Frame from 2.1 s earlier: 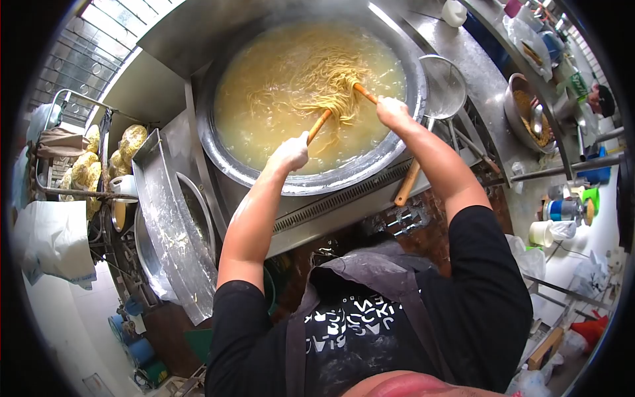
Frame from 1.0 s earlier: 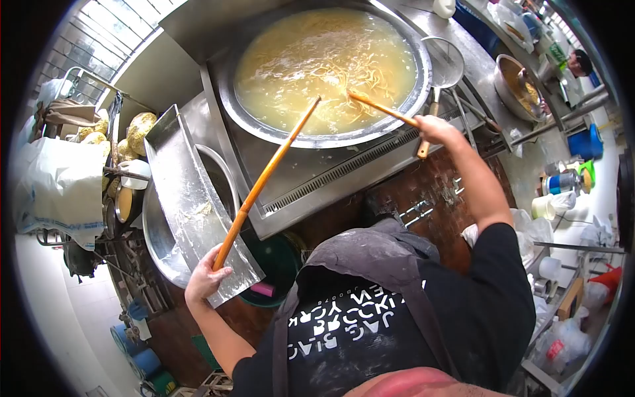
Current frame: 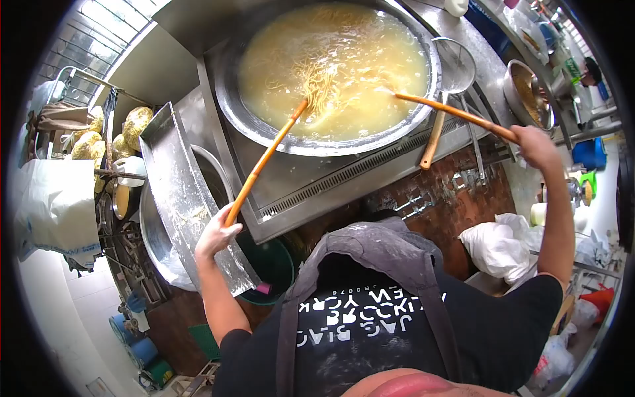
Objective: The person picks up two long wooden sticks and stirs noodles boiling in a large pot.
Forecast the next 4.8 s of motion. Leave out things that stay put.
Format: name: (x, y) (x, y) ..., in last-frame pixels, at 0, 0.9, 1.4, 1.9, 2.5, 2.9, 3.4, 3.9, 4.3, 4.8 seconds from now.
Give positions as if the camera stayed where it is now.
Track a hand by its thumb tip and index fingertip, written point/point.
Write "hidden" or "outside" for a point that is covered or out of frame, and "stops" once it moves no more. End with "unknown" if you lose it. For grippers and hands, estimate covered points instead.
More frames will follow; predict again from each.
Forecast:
long wooden stick: (263, 161) (223, 170) (279, 163) (328, 102) (340, 139) (326, 179) (242, 195) (326, 169) (348, 192) (327, 200)
long wooden stick: (457, 112) (350, 140) (458, 119) (387, 83) (432, 91) (447, 126) (357, 154) (443, 184) (483, 175) (445, 170)
left hand: (242, 226)/(237, 206) (218, 257)/(208, 236) (255, 218)/(254, 192) (316, 115)/(314, 117) (318, 179)/(317, 154) (294, 239)/(294, 212) (223, 282)/(213, 256) (316, 216)/(313, 198) (328, 267)/(319, 249) (328, 280)/(322, 283)
right hand: (523, 143)/(520, 141) (386, 172)/(388, 163) (532, 171)/(527, 144) (401, 98)/(402, 99) (477, 133)/(475, 125) (506, 180)/(502, 167) (398, 191)/(397, 184) (492, 242)/(490, 228) (514, 228)/(518, 221) (456, 237)/(461, 234)

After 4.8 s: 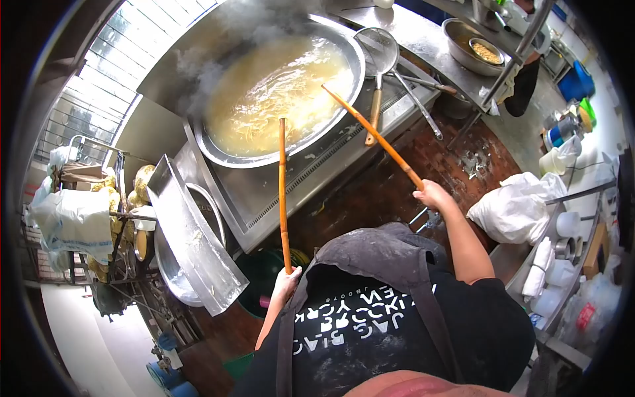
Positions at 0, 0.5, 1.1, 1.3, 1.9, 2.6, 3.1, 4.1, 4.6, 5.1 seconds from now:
long wooden stick: (282, 195) (271, 206) (273, 206) (275, 198) (278, 188) (277, 191) (253, 191) (218, 155) (264, 102) (262, 98)
long wooden stick: (375, 134) (361, 152) (339, 162) (340, 171) (370, 151) (358, 151) (347, 123) (343, 65) (318, 62) (318, 50)
left hand: (300, 267)/(295, 272) (274, 286)/(271, 288) (284, 283)/(281, 286) (287, 275)/(285, 278) (293, 267)/(290, 270) (292, 269)/(291, 270) (284, 263)/(282, 263) (214, 199)/(207, 185) (261, 115)/(260, 117) (260, 119)/(256, 113)
right hand: (414, 194)/(422, 191) (404, 205)/(415, 206) (393, 204)/(403, 205) (392, 206)/(401, 207) (405, 200)/(413, 201) (396, 199)/(405, 198) (390, 133)/(391, 130) (401, 73)/(398, 59) (333, 63)/(335, 65) (351, 49)/(352, 51)

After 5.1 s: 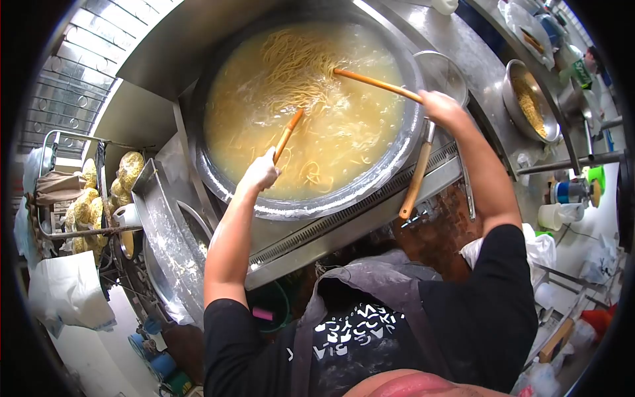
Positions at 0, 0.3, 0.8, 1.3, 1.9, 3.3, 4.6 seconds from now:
long wooden stick: (286, 136) (287, 167) (270, 218) (212, 216) (249, 134) (253, 128) (226, 200)
long wooden stick: (380, 84) (438, 127) (413, 151) (332, 137) (316, 98) (377, 71) (356, 161)
left hand: (281, 170)/(274, 156) (274, 209)/(270, 187) (253, 270)/(250, 245) (208, 267)/(201, 249) (249, 168)/(244, 160) (249, 167)/(246, 150) (223, 277)/(214, 253)
right hand: (427, 103)/(425, 102) (508, 187)/(504, 170) (482, 218)/(487, 199) (363, 153)/(366, 154) (336, 109)/(337, 109) (435, 115)/(426, 101) (390, 206)/(390, 187)

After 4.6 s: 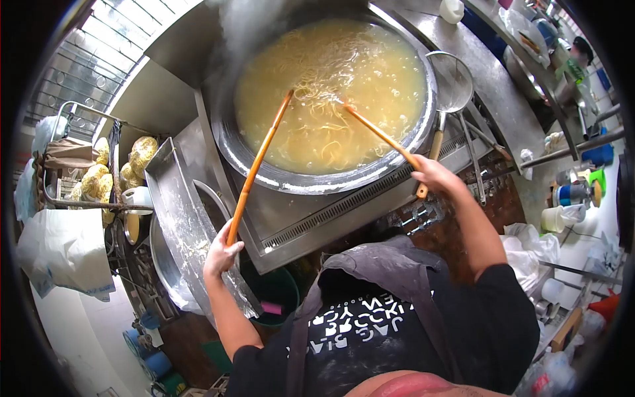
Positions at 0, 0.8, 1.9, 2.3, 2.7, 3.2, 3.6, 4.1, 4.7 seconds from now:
long wooden stick: (256, 165) (268, 171) (247, 175) (223, 182) (232, 177) (277, 143) (264, 178) (267, 167) (331, 104)
long wooden stick: (382, 134) (373, 77) (333, 137) (354, 116) (336, 96) (381, 112) (351, 127) (404, 106) (392, 76)
left hand: (244, 244)/(236, 220) (260, 230)/(254, 206) (245, 255)/(235, 230) (236, 265)/(222, 243) (245, 258)/(233, 234) (273, 186)/(273, 163) (257, 263)/(250, 238) (258, 225)/(251, 198) (325, 125)/(324, 122)
right hand: (414, 175)/(412, 159) (439, 107)/(431, 99) (358, 171)/(360, 164) (421, 151)/(412, 136) (374, 115)/(370, 113) (448, 155)/(441, 141) (377, 158)/(376, 146) (485, 142)/(470, 123) (409, 84)/(408, 85)

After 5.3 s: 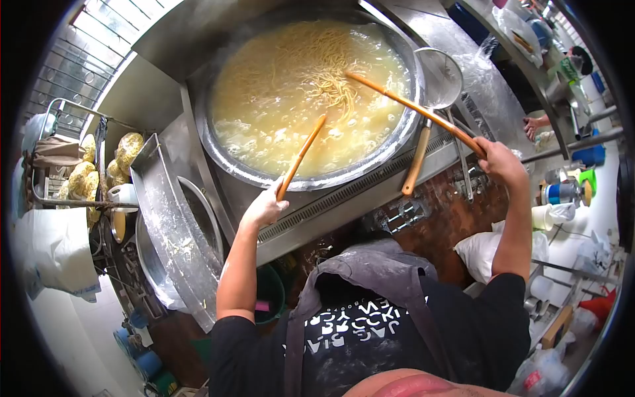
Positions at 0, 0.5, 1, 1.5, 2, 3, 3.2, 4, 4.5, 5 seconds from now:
long wooden stick: (300, 157) (231, 237) (240, 226) (315, 221) (325, 208) stops
long wooden stick: (420, 109) (347, 184) (338, 215) (403, 205) stops
left hand: (288, 204)/(284, 180) (221, 312)/(213, 285) (238, 299)/(228, 276) (317, 299)/(312, 290) (322, 291)/(323, 289) (324, 287)/(325, 287) stops
right hand: (483, 162)/(474, 145) (392, 219)/(385, 207) (400, 255)/(393, 237) (442, 274)/(442, 268) (428, 274)/(425, 276) stops

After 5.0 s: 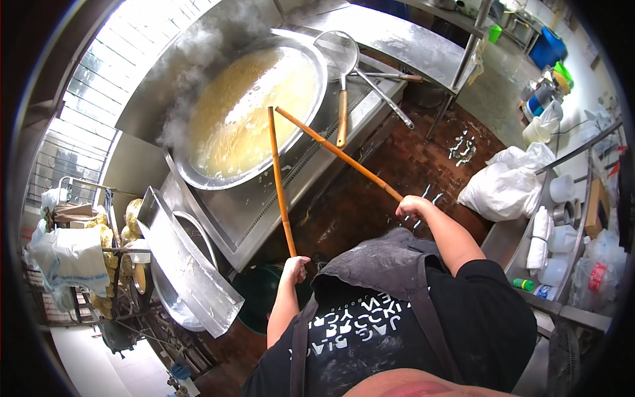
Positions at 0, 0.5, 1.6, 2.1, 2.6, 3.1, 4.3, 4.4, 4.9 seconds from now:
long wooden stick: (339, 153) (339, 154) (340, 154) (341, 154) (341, 154) (340, 154) (383, 97) (401, 85) (346, 129)
right hand: (405, 216)/(398, 216) (403, 216)/(396, 218) (402, 215)/(396, 217) (403, 216)/(397, 217) (404, 216)/(396, 217) (402, 219)/(396, 218) (417, 186)/(416, 182) (423, 178)/(421, 174) (398, 184)/(402, 187)

